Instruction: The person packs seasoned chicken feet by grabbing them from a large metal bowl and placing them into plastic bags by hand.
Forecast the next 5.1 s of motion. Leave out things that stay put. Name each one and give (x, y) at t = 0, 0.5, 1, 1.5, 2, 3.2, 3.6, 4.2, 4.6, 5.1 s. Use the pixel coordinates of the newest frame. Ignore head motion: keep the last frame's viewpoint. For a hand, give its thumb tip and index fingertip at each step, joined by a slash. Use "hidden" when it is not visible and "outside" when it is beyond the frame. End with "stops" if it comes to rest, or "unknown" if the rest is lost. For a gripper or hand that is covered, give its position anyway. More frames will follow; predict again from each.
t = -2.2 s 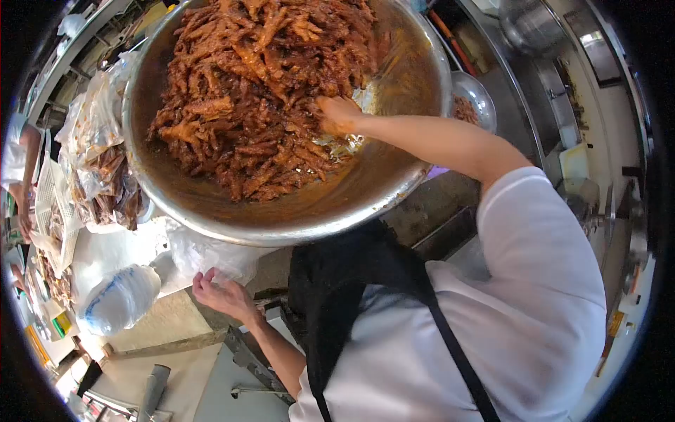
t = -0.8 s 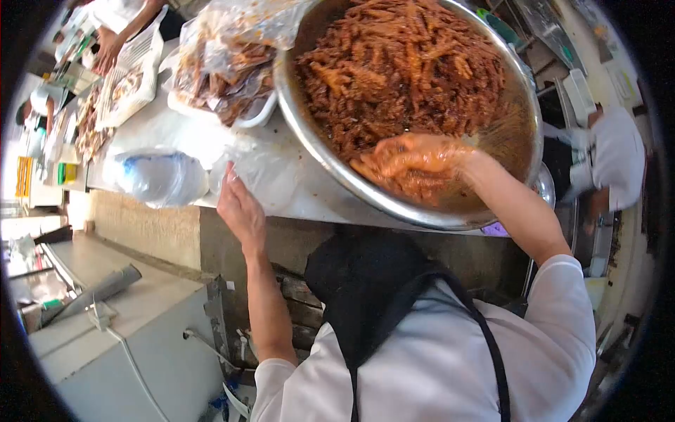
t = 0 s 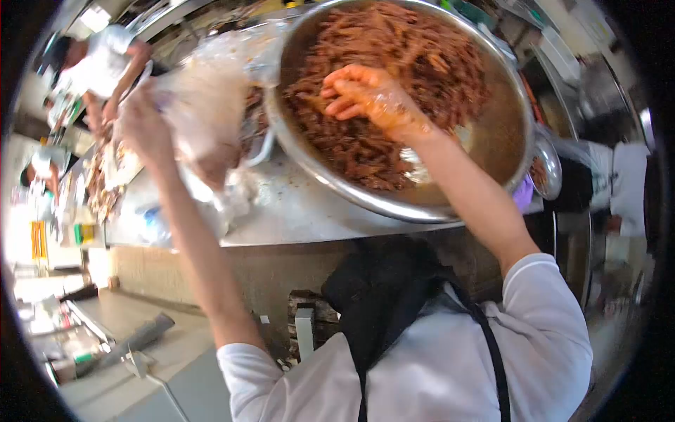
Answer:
clear plastic bag: (200, 118) (241, 51) (238, 57) (238, 57) hidden hidden hidden hidden hidden hidden
clear plastic bag: (232, 200) (232, 200) (265, 196) (269, 208) (274, 187) (263, 210) (231, 210) (178, 55) (245, 64) (249, 50)
handful of seasoned chicken feet: hidden hidden hidden (425, 172) (417, 187) (336, 173) (238, 210) (195, 84) hidden hidden
left hand: (142, 92)/(148, 84) (198, 74)/(193, 73) (282, 205)/(273, 200) (242, 219)/(239, 219) (262, 206)/(241, 203) (230, 216)/(231, 211) (202, 214)/(203, 204) (115, 18)/(132, 16) (246, 43)/(246, 48) (233, 52)/(230, 49)
right hand: (339, 83)/(331, 86) (450, 146)/(449, 137) (421, 146)/(408, 135) (414, 172)/(413, 150) (402, 184)/(397, 179) (304, 158)/(310, 176) (222, 192)/(224, 192) (437, 103)/(428, 98) (482, 122)/(474, 117) (480, 121)/(473, 113)

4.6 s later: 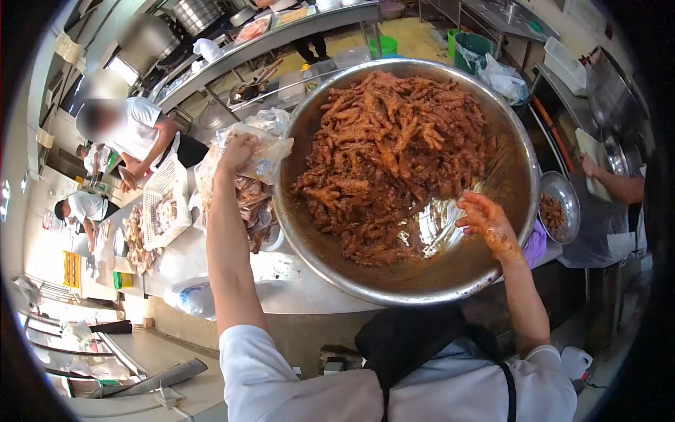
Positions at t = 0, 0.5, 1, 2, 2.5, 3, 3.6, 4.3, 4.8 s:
left hand: (253, 139)/(254, 142) (235, 166)/(233, 160) (271, 277)/(273, 272) (389, 329)/(372, 321) (432, 338)/(420, 331) (439, 351)/(433, 346) (453, 351)/(446, 346) (452, 361)/(447, 357) (383, 345)/(379, 339)
right hand: (469, 206)/(466, 196) (469, 203)/(465, 191) (455, 216)/(451, 193) (448, 240)/(447, 222) (448, 242)/(446, 222) (442, 247)/(443, 229) (447, 249)/(447, 229) (447, 252)/(446, 231) (445, 257)/(438, 235)

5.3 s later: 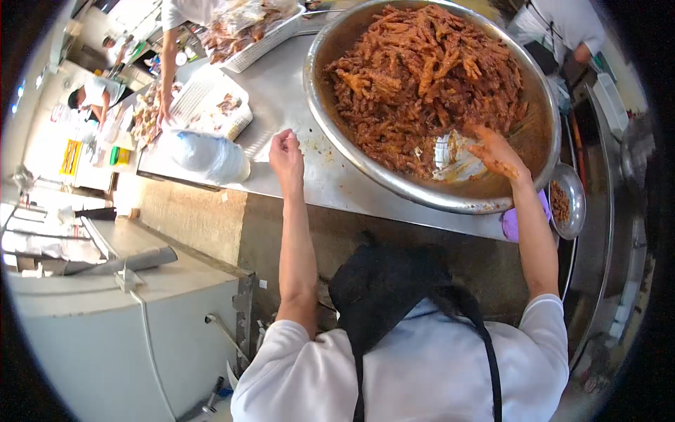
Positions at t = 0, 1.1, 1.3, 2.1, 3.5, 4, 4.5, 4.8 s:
clear plastic bag: hidden hidden hidden hidden (258, 216) (318, 174) (298, 177) (283, 163)
white perforated plastic basket: (214, 105) (214, 105) (226, 90) (277, 82) stops
handful of seasoned chicken feet: hidden hidden hidden hidden hidden (445, 186) (431, 177) (307, 153)
left hand: (298, 140)/(298, 143) (238, 104)/(255, 111) (255, 110)/(263, 117) (216, 142)/(222, 138) (229, 146)/(230, 143) (326, 166)/(309, 156) (271, 170)/(266, 164) (257, 160)/(253, 156)
right hand: (470, 151)/(474, 131) (477, 149)/(484, 130) (478, 149)/(486, 131) (452, 161)/(459, 159) (410, 160)/(413, 153) (446, 191)/(433, 183) (420, 177)/(415, 167) (286, 144)/(298, 154)

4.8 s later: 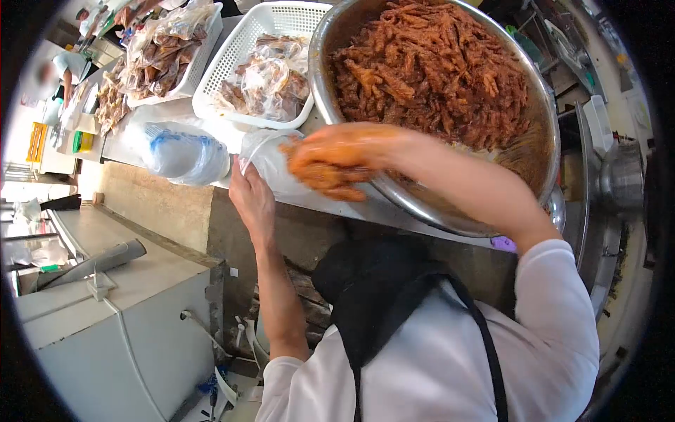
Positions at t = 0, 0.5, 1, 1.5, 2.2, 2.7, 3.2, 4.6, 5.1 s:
clear plastic bag: (271, 160) (221, 106) (268, 75) stops
clear plastic bag: hidden hidden hidden hidden (200, 226) (279, 183) (275, 174) (282, 160) (256, 149)
handful of seasoned chicken feet: (325, 174) (247, 121) hidden hidden hidden hidden hidden hidden hidden
handful of seasoned chicken feet: hidden hidden hidden hidden hidden hidden (442, 152) (435, 179) (267, 152)
left hand: (249, 167)/(243, 160) (180, 86)/(179, 72) (126, 119)/(120, 114) (151, 135)/(136, 124) (162, 176)/(162, 162) (255, 155)/(243, 155) (285, 187)/(266, 182) (253, 164)/(242, 156) (229, 157)/(225, 143)
right hand: (299, 161)/(312, 172) (360, 84)/(356, 80) (415, 110)/(418, 104) (447, 85)/(452, 78) (455, 128)/(447, 122) (460, 185)/(457, 181) (444, 161)/(441, 145) (415, 170)/(413, 152) (251, 137)/(255, 144)

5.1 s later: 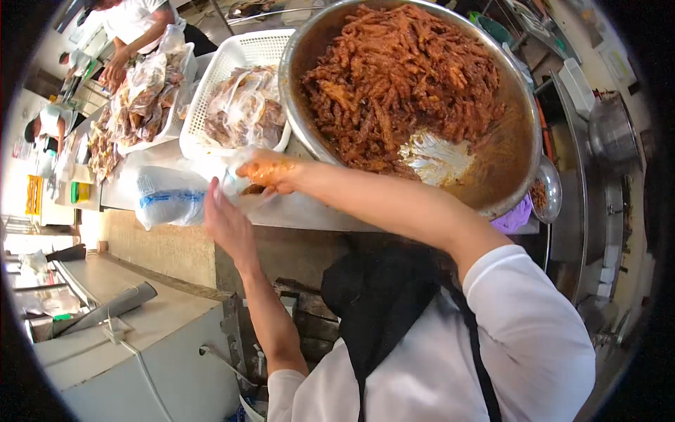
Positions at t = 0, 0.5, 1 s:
clear plastic bag: (246, 179) (233, 81) (252, 100)
handful of seasoned chicken feet: (254, 181) (258, 101) hidden
left hand: (218, 191)/(213, 179) (229, 82)/(208, 73) (137, 182)/(129, 186)
right hand: (237, 170)/(242, 175) (399, 165)/(395, 159) (409, 167)/(398, 163)

